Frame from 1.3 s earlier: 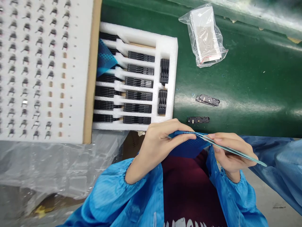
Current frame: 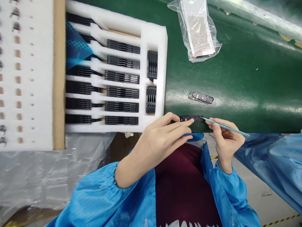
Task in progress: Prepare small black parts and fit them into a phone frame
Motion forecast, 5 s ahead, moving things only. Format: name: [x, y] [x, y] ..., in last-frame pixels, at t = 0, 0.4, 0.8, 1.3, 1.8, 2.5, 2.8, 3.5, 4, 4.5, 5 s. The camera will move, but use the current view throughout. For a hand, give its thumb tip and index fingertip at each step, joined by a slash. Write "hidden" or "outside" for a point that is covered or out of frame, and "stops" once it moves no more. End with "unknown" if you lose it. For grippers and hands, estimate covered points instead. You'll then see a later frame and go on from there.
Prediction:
light blue tweezers: [226, 127] [225, 127] [224, 129] [222, 132] [222, 133] [209, 114] [215, 113] [224, 123] [236, 135] [222, 136] [223, 147]
blue perforated film sheet: [193, 137] [193, 137] [193, 137] [193, 137] [193, 137] [189, 138] [189, 137] [190, 137] [185, 139] [184, 139] [181, 139]
small flat black part: [191, 119] [191, 119] [191, 119] [191, 119] [191, 119] [192, 119] [193, 117] [203, 97] stops
left hand: [189, 134]/[191, 133] [189, 134]/[191, 132] [189, 134]/[191, 131] [190, 133]/[192, 130] [190, 134]/[192, 130] [187, 128]/[188, 127] [187, 125]/[188, 125] [189, 131]/[190, 130] [186, 135]/[186, 136] [185, 136]/[187, 137] [184, 136]/[187, 137]
right hand: [213, 124]/[213, 121] [212, 123]/[212, 120] [211, 126]/[212, 122] [210, 127]/[212, 124] [210, 129]/[212, 125] [199, 117]/[198, 120] [204, 114]/[203, 118] unknown

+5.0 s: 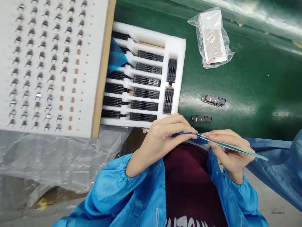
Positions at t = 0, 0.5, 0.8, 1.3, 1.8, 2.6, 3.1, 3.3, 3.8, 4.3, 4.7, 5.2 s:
light blue tweezers: [233, 147] [233, 146] [232, 146] [236, 130] [233, 130] [231, 132] [233, 125] [215, 117] [252, 103] [265, 117] [287, 142] [237, 136]
blue perforated film sheet: [193, 137] [194, 138] [194, 138] [200, 138] stops
small flat black part: [201, 119] [201, 119] [201, 119] [201, 119] [201, 119] [201, 119] [201, 119] [201, 119] [222, 102] [216, 100] stops
left hand: [195, 135]/[199, 136] [195, 135]/[198, 135] [195, 135]/[199, 136] [196, 134]/[199, 134] [196, 134]/[199, 134] [196, 132]/[199, 134] [198, 130]/[198, 130] [197, 126]/[198, 127] [197, 126]/[198, 126] [201, 132]/[203, 126] [194, 126]/[200, 124] [197, 129]/[197, 128]
right hand: [207, 142]/[210, 138] [207, 142]/[209, 138] [207, 142]/[209, 138] [221, 125]/[221, 123] [218, 125]/[217, 122] [217, 127]/[217, 124] [226, 125]/[220, 126] [207, 121]/[208, 120] [229, 105]/[228, 105] unknown

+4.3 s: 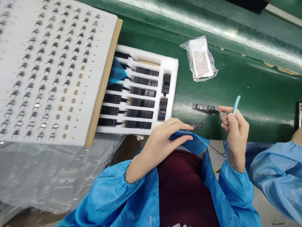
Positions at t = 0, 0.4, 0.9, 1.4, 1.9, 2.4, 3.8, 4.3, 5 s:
light blue tweezers: [242, 121] [254, 139] [221, 138] [218, 149] [218, 150] [217, 149] [219, 136] [217, 133] [223, 106]
blue perforated film sheet: [191, 141] [189, 143] [189, 142] [187, 142] [186, 142] [186, 143] [190, 143] [190, 145] [172, 138]
small flat black part: [193, 125] [193, 125] [193, 125] [193, 125] [193, 125] [193, 125] [193, 125] [193, 125] [205, 109]
left hand: [192, 137]/[193, 131] [185, 131]/[190, 129] [187, 134]/[188, 133] [186, 134]/[187, 136] [186, 134]/[186, 137] [186, 134]/[187, 137] [189, 137]/[191, 137] [189, 140]/[191, 140] [163, 125]/[163, 128]

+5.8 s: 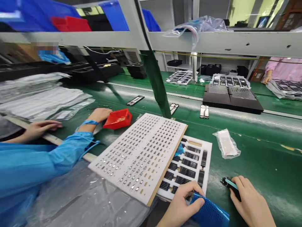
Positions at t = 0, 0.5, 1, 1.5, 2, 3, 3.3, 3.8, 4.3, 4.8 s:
light blue tweezers: [233, 185] [234, 175] [235, 167] [215, 140] [196, 138] [186, 136] [183, 136] [189, 136] [248, 185] [236, 203]
blue perforated film sheet: [209, 211] [197, 198] [203, 202] [211, 223] [213, 225] [212, 226] [212, 226] [212, 223] [209, 224] [204, 217]
stack of flat black parts: [231, 187] [232, 182] [232, 178] [204, 146] [194, 141] hidden hidden hidden hidden hidden
stack of flat black parts: hidden hidden hidden hidden hidden hidden [185, 140] [186, 139] [233, 169] [229, 183]
left hand: [204, 200]/[202, 201] [207, 203]/[205, 198] [207, 205]/[207, 201] [203, 205]/[205, 207] [204, 208]/[205, 207] [205, 209]/[206, 208] [205, 209]/[206, 208] [204, 208]/[206, 207] [203, 204]/[203, 207] [201, 201]/[201, 203]

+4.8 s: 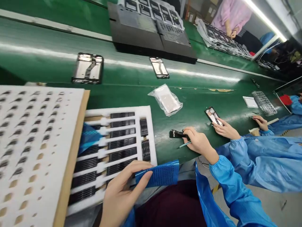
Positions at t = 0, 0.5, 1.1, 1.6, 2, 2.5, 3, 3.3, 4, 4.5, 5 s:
light blue tweezers: [185, 144] [185, 142] [180, 136] [200, 137] [203, 137] [202, 136] [205, 140] [192, 140] [55, 148] [50, 151] [49, 176]
blue perforated film sheet: [159, 175] [156, 175] [159, 172] [166, 168] [156, 163] [116, 142] [115, 135] stops
stack of flat black parts: [178, 134] [180, 134] [176, 131] [174, 126] stops
left hand: [150, 169]/[151, 171] [147, 168]/[146, 170] [148, 166]/[149, 167] [156, 161]/[156, 162] [131, 146]/[134, 144] [109, 116]/[107, 111] [20, 163]/[32, 154] [24, 194]/[35, 179] [56, 197]/[49, 182] [56, 197]/[47, 183] outside
right hand: [185, 137]/[183, 135] [189, 139]/[184, 133] [180, 135]/[178, 131] [195, 141]/[189, 144] [201, 133]/[193, 135] [200, 134]/[193, 134] [203, 136]/[197, 141] [189, 142]/[183, 143] outside/[54, 154] outside/[47, 157] [6, 196]/[47, 183]

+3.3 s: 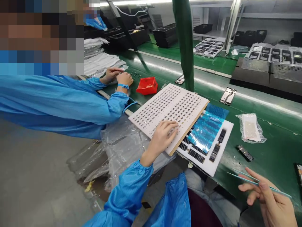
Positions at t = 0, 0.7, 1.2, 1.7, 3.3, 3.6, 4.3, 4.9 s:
light blue tweezers: [260, 183] [193, 121] [191, 121] [190, 130] outside outside outside outside
tiny metal clip: hidden [177, 121] [177, 121] [174, 131] [285, 182] outside outside [272, 194]
black and silver phone frame: [300, 177] [300, 177] [300, 177] [300, 177] [300, 177] outside [300, 187] [268, 187]
left hand: [176, 130]/[179, 128] [179, 139]/[181, 132] [179, 139]/[181, 132] [170, 132]/[172, 128] unknown
right hand: [256, 181]/[245, 176] [183, 118]/[188, 122] [181, 118]/[186, 122] [183, 128]/[186, 132] outside/[300, 200] outside outside [292, 204]/[285, 204]

